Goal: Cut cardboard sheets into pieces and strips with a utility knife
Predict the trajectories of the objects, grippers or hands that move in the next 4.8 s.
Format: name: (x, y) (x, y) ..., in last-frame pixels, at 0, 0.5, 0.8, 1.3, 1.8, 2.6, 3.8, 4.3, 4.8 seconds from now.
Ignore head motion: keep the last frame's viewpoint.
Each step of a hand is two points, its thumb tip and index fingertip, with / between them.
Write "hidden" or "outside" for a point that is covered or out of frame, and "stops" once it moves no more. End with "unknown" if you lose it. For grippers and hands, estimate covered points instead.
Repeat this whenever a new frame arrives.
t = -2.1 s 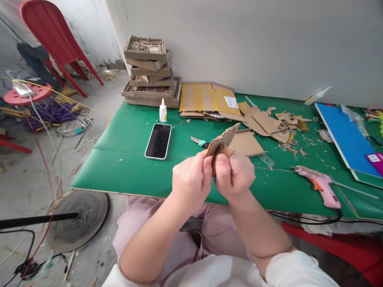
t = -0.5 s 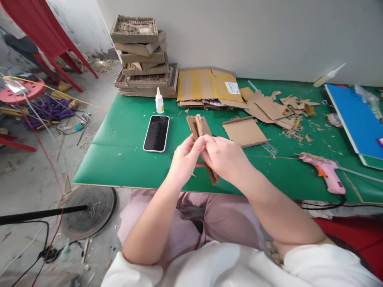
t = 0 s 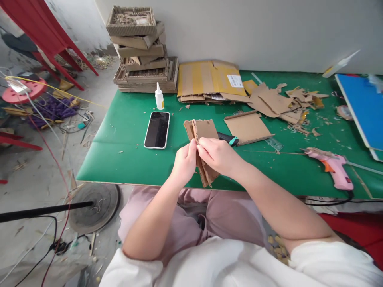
flat brown cardboard sheet: (202, 147) (205, 148) (208, 144) (220, 129) (224, 132) (217, 116) (217, 115) (225, 112) (212, 103)
torn brown cardboard layer: hidden hidden hidden hidden hidden hidden hidden (253, 115) (230, 112)
left hand: (197, 137)/(197, 156) (197, 138)/(195, 155) (202, 134)/(197, 152) (213, 135)/(210, 156) (212, 141)/(214, 168) (211, 139)/(214, 147) (212, 137)/(214, 136) (210, 137)/(215, 145) (211, 136)/(217, 136)
right hand: (198, 147)/(204, 155) (187, 171)/(211, 170) (193, 159)/(217, 170) (208, 141)/(220, 162) (211, 150)/(219, 176) (209, 119)/(219, 140) (213, 127)/(217, 145) (228, 134)/(220, 154) (216, 130)/(217, 146)

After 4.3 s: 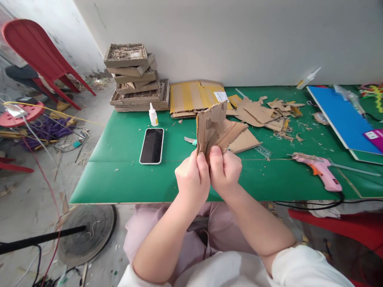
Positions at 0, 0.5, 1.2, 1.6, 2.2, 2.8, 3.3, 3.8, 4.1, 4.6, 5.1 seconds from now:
flat brown cardboard sheet: (211, 130) (198, 123) (193, 145) (190, 152) (183, 169) (184, 170) (191, 172) (195, 159) (198, 156) (240, 126) (376, 158)
torn brown cardboard layer: (232, 134) (213, 132) (204, 152) (201, 161) (190, 162) (185, 166) (192, 157) (232, 136) (264, 119) hidden hidden
left hand: (199, 154)/(206, 160) (201, 151)/(207, 151) (195, 157)/(196, 145) (198, 166)/(193, 156) (191, 176)/(187, 165) (184, 174)/(182, 167) (188, 179)/(185, 170) (194, 185)/(187, 165) (201, 184)/(192, 163) (198, 189)/(186, 172) (301, 215)/(292, 191)
right hand: (215, 150)/(211, 168) (203, 147)/(207, 161) (211, 155)/(209, 155) (201, 168)/(204, 157) (196, 170)/(204, 170) (200, 168)/(200, 168) (202, 160)/(205, 160) unknown

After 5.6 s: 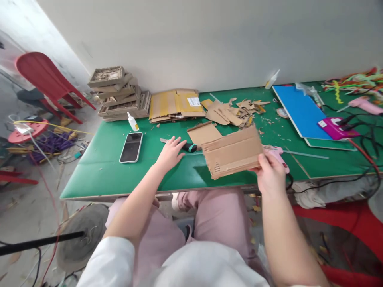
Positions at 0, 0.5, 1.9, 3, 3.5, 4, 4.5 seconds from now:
flat brown cardboard sheet: (233, 152) (207, 150) (168, 127) (186, 169) (188, 169) (188, 169) (185, 169)
shallow cardboard tray with two raised edges: (204, 134) (204, 134) (204, 143) stops
black and teal utility knife: (183, 146) (170, 139) hidden (166, 136) stops
left hand: (182, 153)/(185, 141) (168, 141)/(174, 138) (169, 139)/(166, 136) (186, 155)/(187, 151) (188, 157)/(188, 153) (187, 156)/(188, 152) (183, 153)/(184, 149)
right hand: (259, 155)/(259, 155) (225, 129)/(226, 133) (197, 153)/(195, 152) (197, 155)/(196, 149) (201, 152)/(200, 154) (199, 157)/(196, 155) (194, 161)/(192, 160)

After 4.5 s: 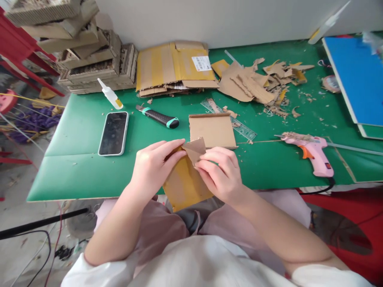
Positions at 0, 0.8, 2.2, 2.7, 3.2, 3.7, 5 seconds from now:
flat brown cardboard sheet: (187, 177) (193, 225) (203, 220) (202, 215) (196, 202) (192, 194) (185, 188)
yellow tape layer: (187, 180) (195, 237) (208, 243) (211, 248) (209, 256) (209, 246) (184, 245)
left hand: (183, 150)/(185, 142) (202, 168)/(195, 178) (198, 163)/(189, 180) (197, 159)/(189, 180) (187, 158)/(184, 173) (188, 154)/(180, 169) (187, 158)/(176, 158)
right hand: (200, 164)/(198, 165) (196, 189)/(183, 186) (185, 201)/(179, 199) (201, 221)/(185, 223) (216, 257)/(203, 268) (196, 258)/(198, 219) (173, 280)/(185, 261)

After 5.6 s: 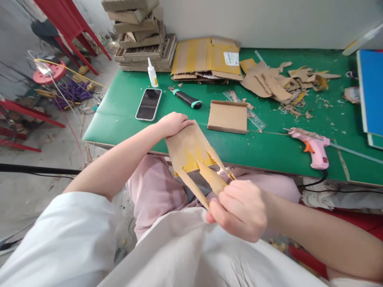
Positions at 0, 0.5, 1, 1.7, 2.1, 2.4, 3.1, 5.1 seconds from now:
flat brown cardboard sheet: (190, 148) (189, 143) (191, 149) (190, 139) (197, 130) (211, 127) (220, 142) (208, 142)
yellow tape layer: (208, 179) (207, 157) (214, 150) (209, 155) (223, 144) (237, 145) (234, 158) (315, 255)
left hand: (196, 121)/(185, 127) (185, 112)/(178, 121) (206, 126)/(194, 131) (193, 115)/(182, 126) (197, 119)/(184, 124) (202, 130)/(196, 134) (230, 137)/(229, 139) (197, 136)/(194, 132)
right hand: (202, 217)/(212, 205) (211, 150)/(219, 138) (215, 137)/(215, 140) (202, 155)/(202, 161) (225, 128)/(219, 140) (232, 114)/(224, 134) (219, 132)/(225, 146) (311, 220)/(309, 224)

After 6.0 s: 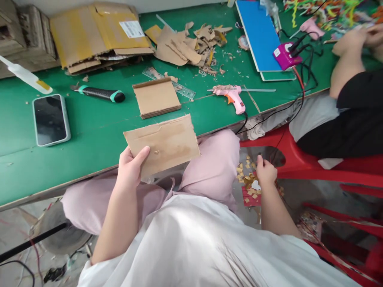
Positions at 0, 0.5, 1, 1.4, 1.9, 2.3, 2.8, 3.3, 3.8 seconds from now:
flat brown cardboard sheet: (163, 146) (259, 183) (206, 147) (176, 152) (174, 153) (138, 148) (138, 148) (123, 136) (125, 141)
shallow cardboard tray with two raised edges: (156, 97) (156, 97) (156, 97) (156, 97) (156, 97) (156, 97) (152, 96) (143, 63) (129, 102)
yellow tape layer: hidden hidden (240, 157) (249, 168) (274, 197) hidden hidden hidden hidden
left hand: (149, 147)/(145, 141) (224, 166)/(228, 164) (185, 150)/(190, 146) (161, 157)/(163, 152) (157, 157)/(163, 153) (114, 140)/(111, 135) (133, 126)/(135, 124) (115, 104)/(113, 103) (113, 98)/(100, 87)

